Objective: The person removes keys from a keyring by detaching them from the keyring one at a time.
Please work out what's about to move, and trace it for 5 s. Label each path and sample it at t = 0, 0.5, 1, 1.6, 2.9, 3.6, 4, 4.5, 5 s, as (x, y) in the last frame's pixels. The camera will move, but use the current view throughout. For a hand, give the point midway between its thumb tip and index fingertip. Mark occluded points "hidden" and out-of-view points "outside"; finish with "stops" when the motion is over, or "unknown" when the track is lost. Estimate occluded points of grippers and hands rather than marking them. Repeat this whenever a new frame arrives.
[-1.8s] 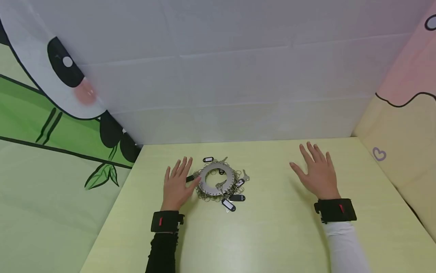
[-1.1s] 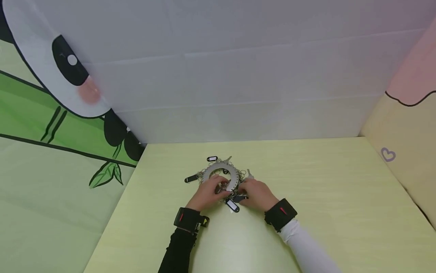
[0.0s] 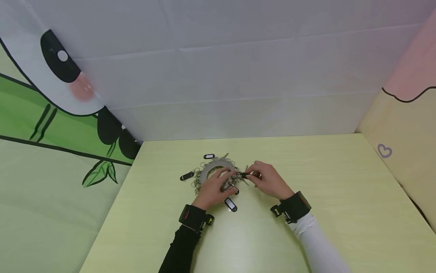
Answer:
key with black tag: (249, 175) (250, 172) (250, 176) (254, 179) (255, 182) (255, 183) (245, 192) (240, 190) (239, 194)
left hand: (230, 180) (235, 183) (235, 183) (235, 184) (237, 188) (236, 184) stops
right hand: (240, 177) (241, 172) (237, 178) (241, 182) (242, 183) (243, 186) (238, 181) (237, 188) (235, 188)

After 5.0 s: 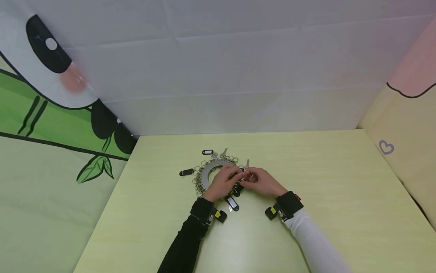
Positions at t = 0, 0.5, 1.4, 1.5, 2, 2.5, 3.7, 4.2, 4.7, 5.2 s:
key with black tag: (240, 187) (249, 186) (251, 186) (245, 191) (243, 185) (246, 185) (244, 185) (245, 185) (249, 184) (245, 186)

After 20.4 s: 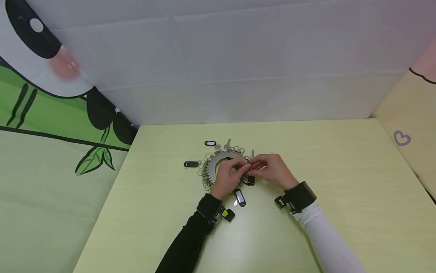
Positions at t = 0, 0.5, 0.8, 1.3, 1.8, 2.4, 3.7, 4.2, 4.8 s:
key with black tag: (251, 179) (248, 179) (253, 174) (271, 156) (299, 146) (305, 148) (303, 153) stops
right hand: (242, 168) (242, 169) (248, 166) (269, 157) (298, 149) (305, 150) (243, 180) (243, 185) (234, 194)

